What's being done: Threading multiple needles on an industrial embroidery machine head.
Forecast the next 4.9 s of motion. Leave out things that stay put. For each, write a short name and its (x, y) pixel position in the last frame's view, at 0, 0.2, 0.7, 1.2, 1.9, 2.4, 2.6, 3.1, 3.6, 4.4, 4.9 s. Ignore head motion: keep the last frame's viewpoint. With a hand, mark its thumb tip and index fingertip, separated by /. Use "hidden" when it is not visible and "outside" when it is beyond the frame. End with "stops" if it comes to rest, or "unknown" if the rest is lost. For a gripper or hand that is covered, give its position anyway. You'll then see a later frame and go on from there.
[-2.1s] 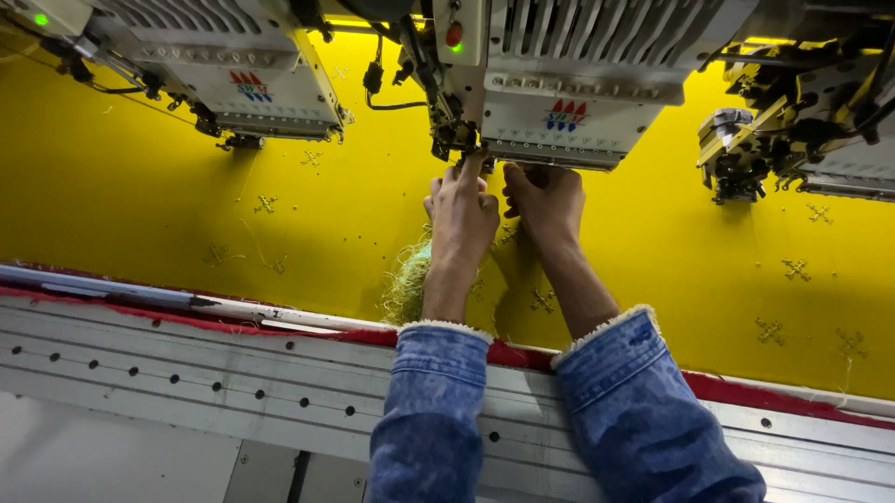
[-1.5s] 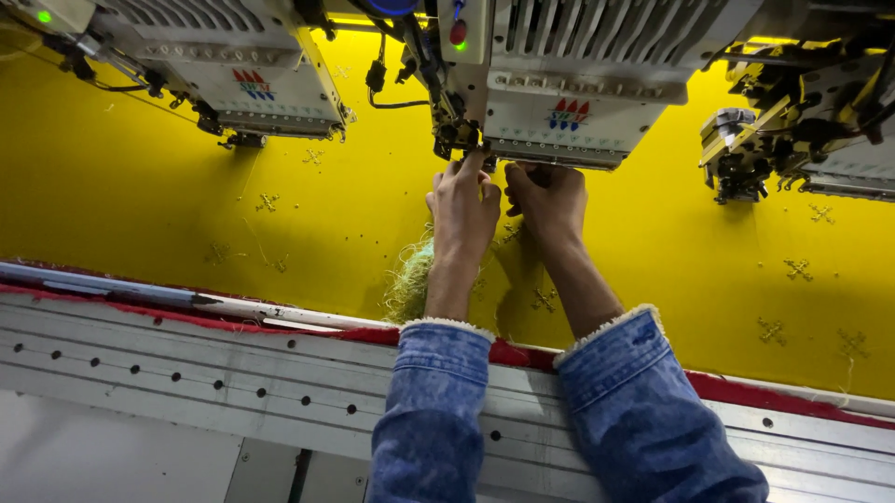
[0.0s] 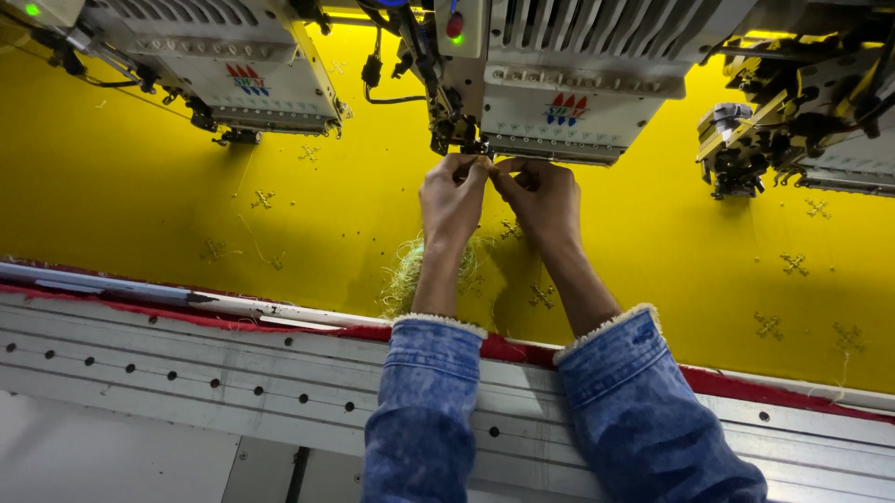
thin pale embroidery thread: (491, 168) (490, 166) (495, 160) (495, 160) (497, 159) (498, 160) (498, 159) (494, 163) (494, 166) (496, 196) (487, 215)
left hand: (480, 158)/(479, 157) (480, 158)/(481, 156) (476, 168)/(484, 152) (475, 168)/(485, 151) (480, 175)/(488, 148) (483, 182)/(489, 144) (482, 180)/(489, 149) (482, 176)/(488, 149) (480, 168)/(490, 152) (509, 177)/(512, 166) (491, 206)/(488, 198)
right hand: (493, 174)/(500, 172) (496, 173)/(501, 171) (508, 167)/(511, 164) (506, 165)/(509, 162) (512, 165)/(520, 159) (513, 163)/(522, 159) (512, 159)/(518, 161) (504, 154)/(509, 164) (503, 167)/(512, 170) (483, 215)/(480, 226) (490, 213)/(463, 160)

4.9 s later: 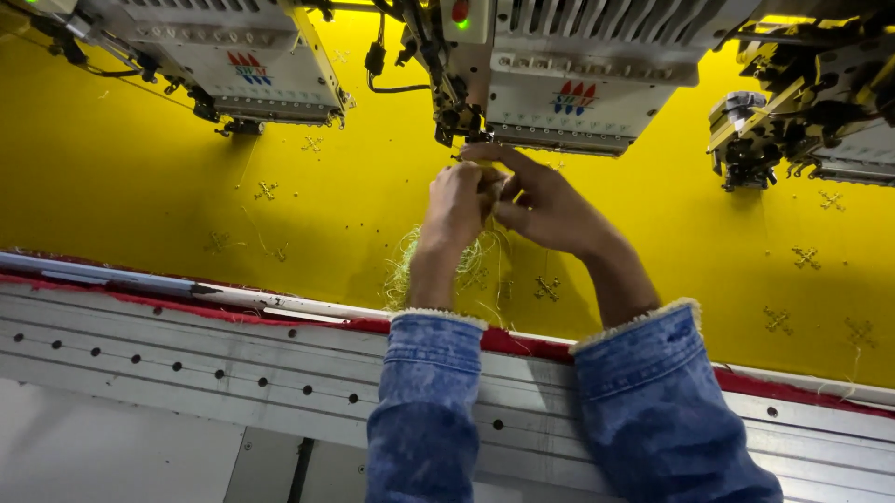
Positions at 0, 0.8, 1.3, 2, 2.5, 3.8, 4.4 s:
thin pale embroidery thread: (492, 207) (473, 191) (470, 186) (498, 178) (495, 179) (486, 177) (486, 176)
left hand: (496, 197)/(493, 190) (462, 138)/(473, 138) (465, 155)/(473, 151) (486, 179)/(496, 183) (472, 161)/(493, 169) (479, 153)/(476, 146) (473, 150)/(469, 142)
right hand: (495, 204)/(468, 151) (492, 177)/(489, 176) (517, 178)/(509, 173) (513, 175)/(507, 170) (508, 181)/(501, 181) (533, 179)/(509, 155) (530, 175)/(512, 160)

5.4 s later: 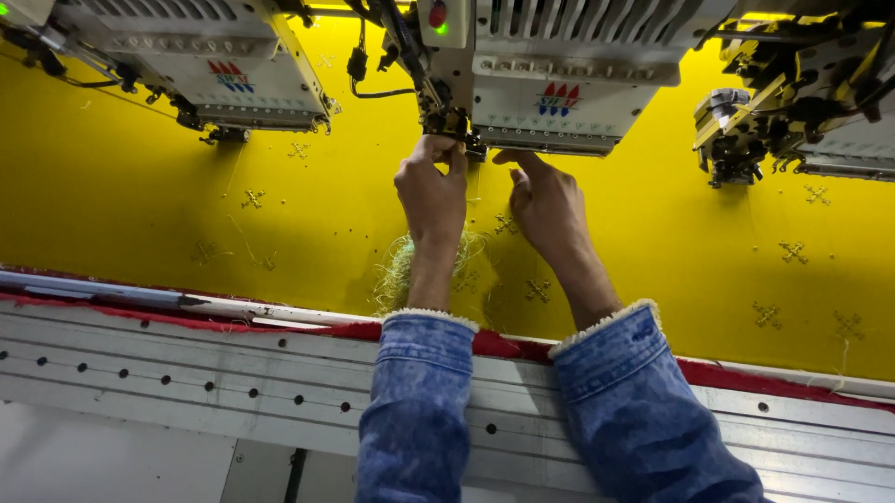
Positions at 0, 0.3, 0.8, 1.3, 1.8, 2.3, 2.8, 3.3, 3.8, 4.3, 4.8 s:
thin pale embroidery thread: (475, 179) (475, 179) (476, 181) (477, 181) (477, 181) (477, 180) (477, 181) (475, 175) (480, 174) (482, 173) (478, 199)
right hand: (524, 179)/(499, 159) (524, 178)/(498, 161) (526, 177)/(499, 154) (521, 179)/(497, 165) (525, 181)/(497, 161) (524, 181)/(498, 160) (534, 181)/(502, 149) (529, 179)/(503, 146) (526, 181)/(507, 162) (513, 190)/(520, 170) (491, 203)/(474, 205)

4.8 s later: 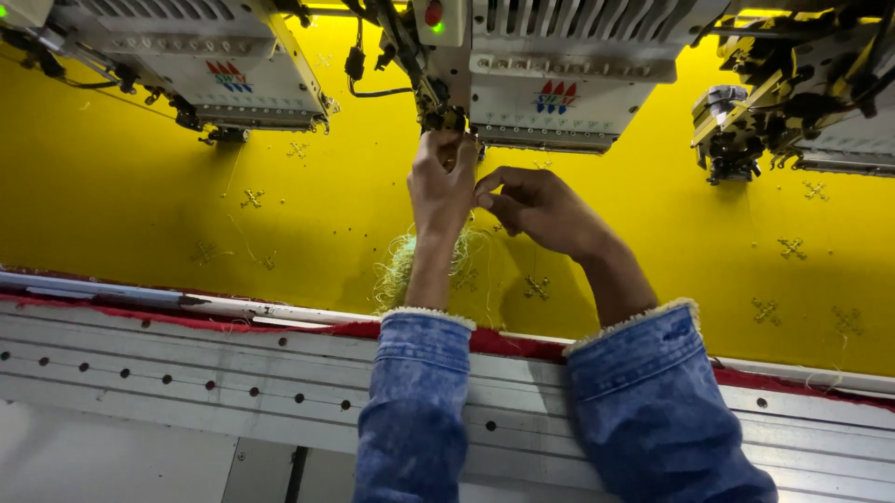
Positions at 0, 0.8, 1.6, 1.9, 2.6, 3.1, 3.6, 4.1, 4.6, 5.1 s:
thin pale embroidery thread: (475, 196) (458, 190) (463, 169) (483, 166) (488, 179) (478, 187) (487, 183) (489, 186) (477, 190) (503, 199)
left hand: (467, 144)/(463, 139) (438, 167)/(467, 161) (441, 155)/(454, 141) (461, 150)/(474, 142) (493, 207)/(495, 213) (506, 233)/(499, 246) (500, 226)/(494, 237) (493, 234)/(491, 248) (511, 275)/(503, 281) (507, 253)/(510, 256)
right hand: (489, 200)/(472, 201) (496, 193)/(489, 144) (497, 186)/(488, 155) (493, 187)/(483, 160) (501, 162)/(491, 155) (486, 172)/(475, 160) (494, 166)/(491, 150) (501, 165)/(501, 149) (491, 167)/(486, 155) (522, 151)/(510, 166)

